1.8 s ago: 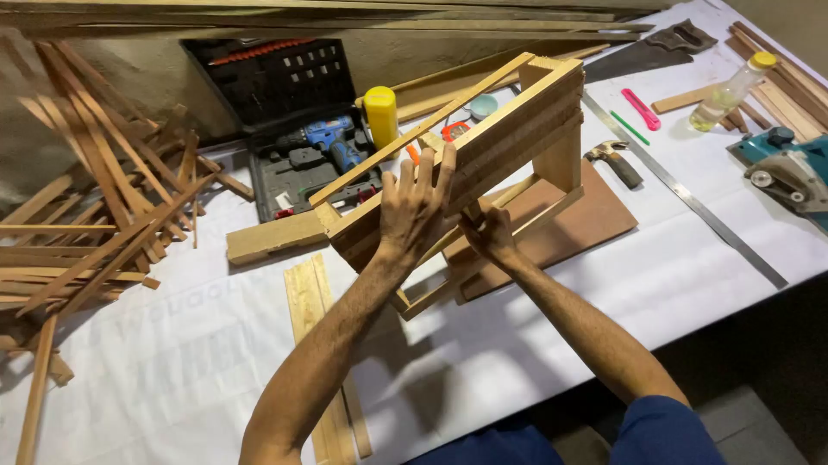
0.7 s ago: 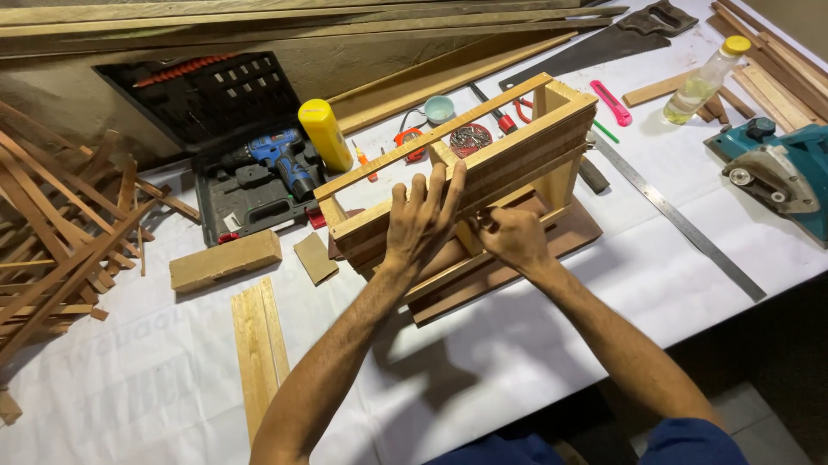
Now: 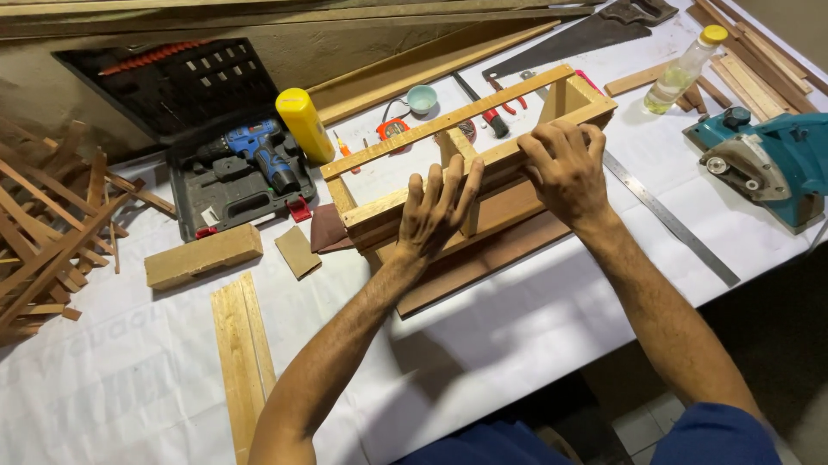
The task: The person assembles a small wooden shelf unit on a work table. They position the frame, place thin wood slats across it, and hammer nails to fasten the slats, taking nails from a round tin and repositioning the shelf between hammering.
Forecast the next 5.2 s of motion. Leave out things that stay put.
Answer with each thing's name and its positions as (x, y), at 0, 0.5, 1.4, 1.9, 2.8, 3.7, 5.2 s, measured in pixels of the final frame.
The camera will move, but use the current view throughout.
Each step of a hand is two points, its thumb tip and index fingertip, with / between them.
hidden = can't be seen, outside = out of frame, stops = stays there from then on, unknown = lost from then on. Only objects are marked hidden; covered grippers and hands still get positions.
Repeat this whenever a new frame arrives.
wooden shelf frame: (468, 174) (467, 178) (488, 174) (489, 178) (481, 184) (518, 161) (573, 162)
left hand: (457, 181)/(476, 158) (463, 213)/(467, 160) (460, 158)/(441, 133) (463, 164)/(444, 136) (464, 172)/(444, 140) (482, 190)/(485, 142) (445, 178)/(442, 149)
right hand: (521, 164)/(521, 141) (525, 173)/(520, 143) (482, 140)/(472, 121) (484, 146)/(476, 123) (484, 154)/(477, 137) (559, 178)/(520, 103) (504, 165)/(505, 122)

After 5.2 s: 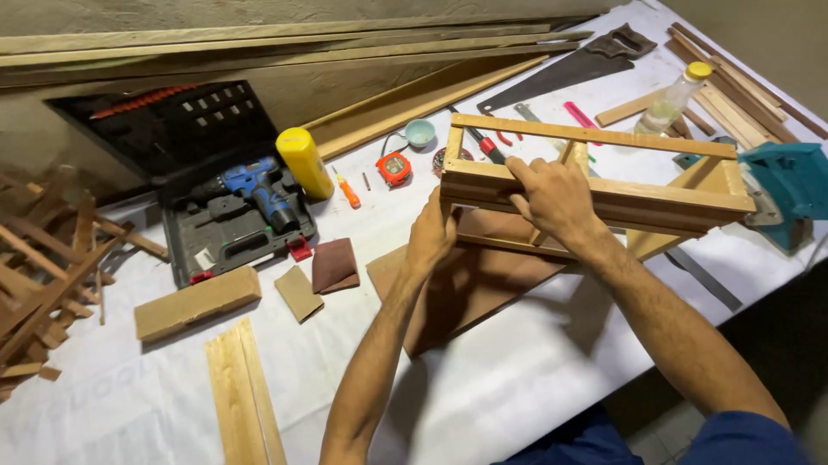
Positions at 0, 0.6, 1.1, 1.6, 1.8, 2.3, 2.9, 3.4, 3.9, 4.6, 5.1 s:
wooden shelf frame: (576, 191) (611, 201) (588, 190) (588, 190) (588, 190) (588, 190) (588, 190) (588, 190) (632, 189) (581, 193) (522, 200)
round red tin of nails: (446, 163) (446, 163) (446, 163) (455, 153) (454, 158) (419, 201) (346, 313) (341, 339) stops
left hand: (451, 210)/(447, 182) (478, 188)/(475, 164) (420, 200)/(417, 186) (410, 198)/(406, 189) (410, 200)/(407, 193) (395, 232)/(386, 204) (342, 344)/(331, 331) (338, 367)/(330, 357) (477, 273)/(467, 263) (608, 172)/(521, 167) (530, 163)/(485, 134)
right hand: (511, 197)/(512, 156) (525, 182)/(541, 140) (446, 206)/(441, 191) (450, 181)/(450, 176) (449, 183)/(450, 179) (427, 231)/(427, 224) (378, 336)/(372, 328) (377, 349)/(362, 341) (495, 218)/(496, 196) (584, 159)/(589, 121) (557, 159)/(567, 150)

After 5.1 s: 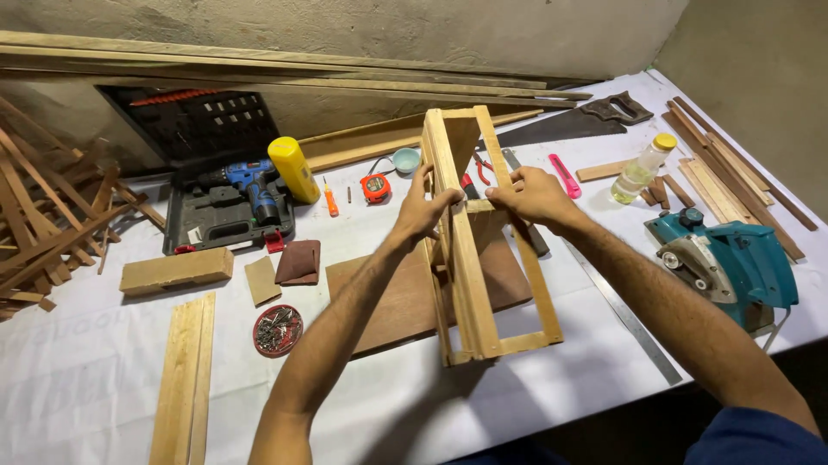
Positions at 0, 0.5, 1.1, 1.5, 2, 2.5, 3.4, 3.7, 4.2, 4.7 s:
wooden shelf frame: (479, 232) (420, 243) (408, 240) (417, 240) (406, 237) (409, 229) (412, 236) (412, 233) (407, 240) (407, 238)
left hand: (458, 194)/(433, 163) (420, 187)/(422, 170) (385, 227)/(377, 205) (393, 221)/(387, 202) (373, 201)/(397, 179) (407, 190)/(406, 172) (425, 185)/(423, 175) (426, 179)/(420, 170) (436, 191)/(432, 174) (540, 201)/(540, 185)
right hand: (489, 195)/(508, 190) (458, 207)/(476, 215) (458, 174)/(455, 172) (472, 183)/(472, 176) (461, 211)/(474, 206) (451, 200)/(453, 182) (472, 176)/(468, 162) (459, 183)/(450, 163) (448, 190)/(446, 167) (527, 176)/(524, 156)

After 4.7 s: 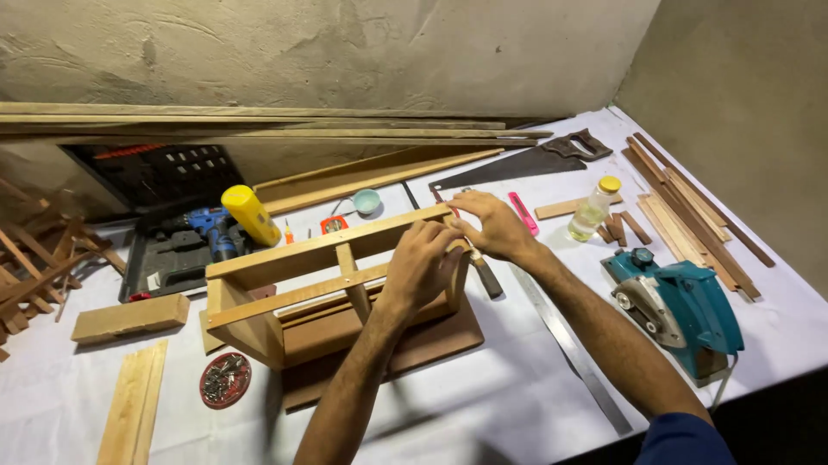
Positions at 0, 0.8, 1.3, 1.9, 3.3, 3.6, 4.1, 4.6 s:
wooden shelf frame: (347, 284) (366, 266) (366, 266) (366, 266) (366, 266) (366, 266) (366, 266) (358, 259)
claw hammer: (484, 271) (497, 254) (501, 261) (512, 305) (189, 426) (179, 429) (169, 439) (169, 439)
brown plywood board: (375, 338) (375, 338) (375, 338) (375, 338) (375, 338) (375, 338) (381, 321) (368, 317)
left hand: (460, 252)/(459, 236) (505, 299)/(500, 274) (507, 294)/(502, 294) (494, 321)/(479, 324) (175, 429)/(166, 430) (162, 435)/(155, 437) (247, 358)/(217, 332) (272, 329)/(264, 329)
right hand: (455, 224)/(451, 204) (494, 264)/(504, 254) (498, 268)/(505, 257) (514, 313)/(511, 297) (210, 445)/(208, 419) (202, 447)/(201, 420) (290, 379)/(317, 373) (387, 349)/(384, 305)

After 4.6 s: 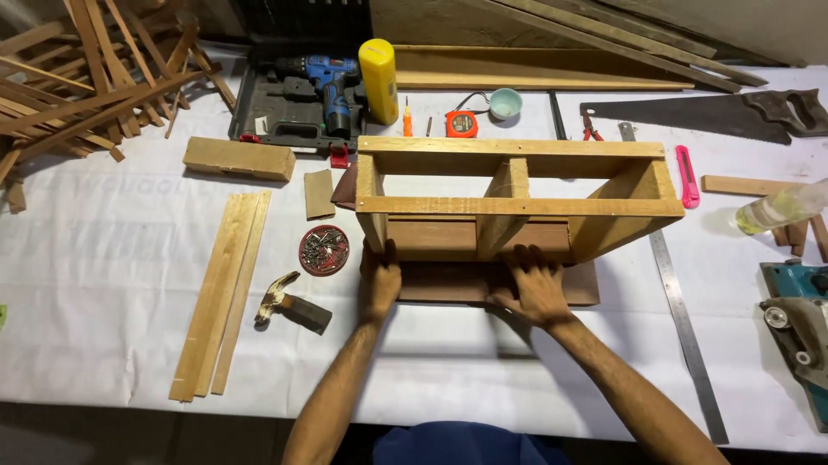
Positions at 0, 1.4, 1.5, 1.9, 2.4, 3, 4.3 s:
wooden shelf frame: (505, 200) (520, 180) (518, 179) (513, 182) (516, 182) (529, 174) (542, 170)
brown plywood board: (485, 261) (506, 233) stops
left hand: (391, 243)/(381, 239) (468, 219)/(451, 206) (497, 221)/(478, 191) (494, 248)/(494, 208) (508, 235)/(502, 228) (512, 235)/(512, 213) (353, 287)/(353, 276)
right hand: (496, 300)/(507, 255) (498, 221)/(524, 193) (498, 221)/(521, 197) (503, 216)/(514, 199) (506, 217)/(518, 206) (517, 208)/(523, 201) (370, 299)/(377, 293)

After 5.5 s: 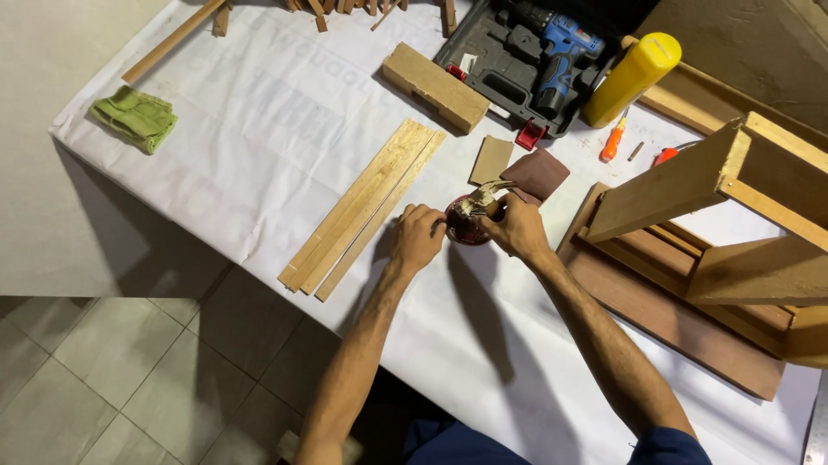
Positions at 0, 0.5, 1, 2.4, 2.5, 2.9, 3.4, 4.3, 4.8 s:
claw hammer: (493, 205) (511, 204) (509, 204) (527, 186) (537, 191) (534, 202) (551, 229) stops
thin wood slat: (382, 216) (382, 216) (382, 216) (413, 218) (421, 218) (434, 227) (455, 206) (700, 181) outside
left hand: (441, 223)/(441, 216) (464, 215)/(465, 209) (459, 213)/(467, 206) (457, 197)/(442, 191) (464, 196)/(452, 190) (482, 216)/(476, 196) (505, 202)/(504, 178) (757, 210)/(771, 179) outside
right hand: (480, 218)/(496, 211) (500, 217)/(514, 202) (495, 216)/(506, 205) (511, 192)/(527, 184) (523, 198)/(535, 193) (518, 206)/(536, 204) (538, 203)/(535, 174) (801, 227)/(818, 202) outside

